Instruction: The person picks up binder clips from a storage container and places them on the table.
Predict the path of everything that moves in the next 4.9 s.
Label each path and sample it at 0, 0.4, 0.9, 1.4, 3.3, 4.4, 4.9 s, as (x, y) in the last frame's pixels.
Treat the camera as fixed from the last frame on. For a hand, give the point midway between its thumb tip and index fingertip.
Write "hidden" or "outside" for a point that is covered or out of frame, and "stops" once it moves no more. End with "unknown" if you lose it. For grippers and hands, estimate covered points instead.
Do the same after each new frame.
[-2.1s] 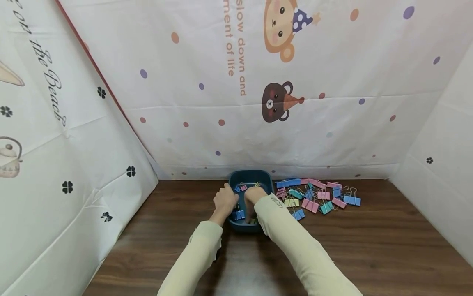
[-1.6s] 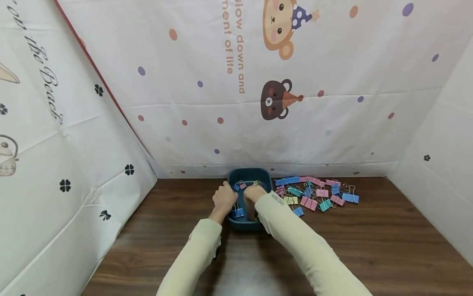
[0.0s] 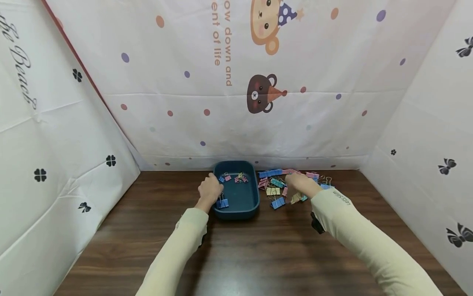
right hand: (290, 199) (293, 206) (293, 208) (278, 186) unknown

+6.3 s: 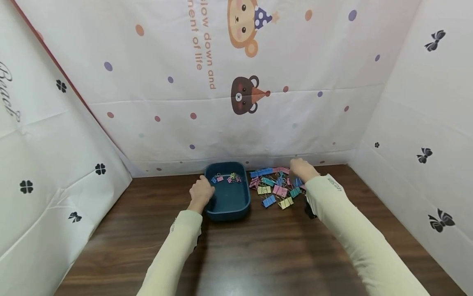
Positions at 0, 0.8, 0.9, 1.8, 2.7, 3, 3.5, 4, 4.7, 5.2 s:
right hand: (294, 178) (300, 195) (298, 193) (233, 167) (219, 182) (223, 184) (226, 189) (228, 190) (232, 183) (274, 180)

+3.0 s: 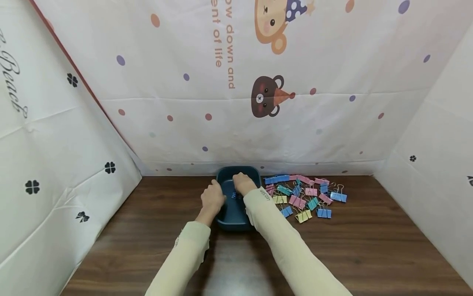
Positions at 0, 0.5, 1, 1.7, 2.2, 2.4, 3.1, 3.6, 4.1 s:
right hand: (237, 190) (239, 195) (242, 197) (247, 191) (294, 191) (319, 196) (342, 211) (337, 210) (323, 188)

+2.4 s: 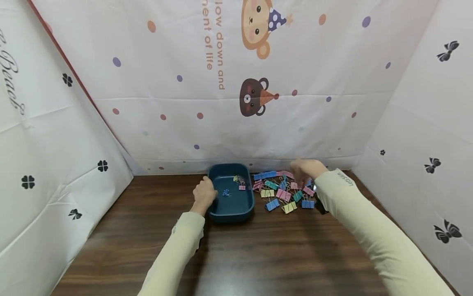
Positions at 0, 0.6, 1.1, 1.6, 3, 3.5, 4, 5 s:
right hand: (301, 187) (322, 201) (318, 200) (305, 181) (226, 192) (232, 196) (231, 198) (285, 177)

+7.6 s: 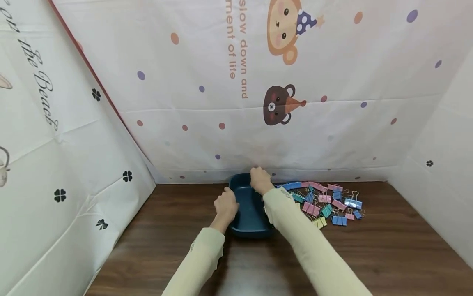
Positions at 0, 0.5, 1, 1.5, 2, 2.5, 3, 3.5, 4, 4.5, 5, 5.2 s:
small yellow binder clip: hidden hidden hidden hidden hidden (280, 203) (301, 209) (304, 228) stops
right hand: (254, 181) (248, 186) (249, 201) (251, 202) (257, 204) (279, 198) (304, 213) (308, 232) (308, 232) (306, 228) (275, 188) (263, 184)

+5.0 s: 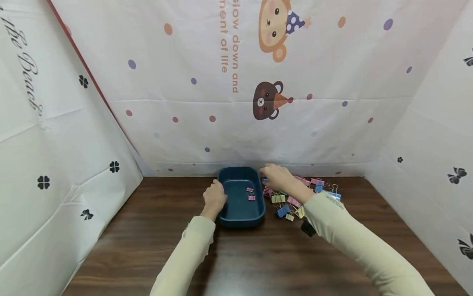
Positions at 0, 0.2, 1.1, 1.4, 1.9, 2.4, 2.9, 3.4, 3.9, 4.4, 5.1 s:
right hand: (262, 181) (251, 177) (243, 187) (239, 186) (240, 181) (248, 176) (278, 185) unknown

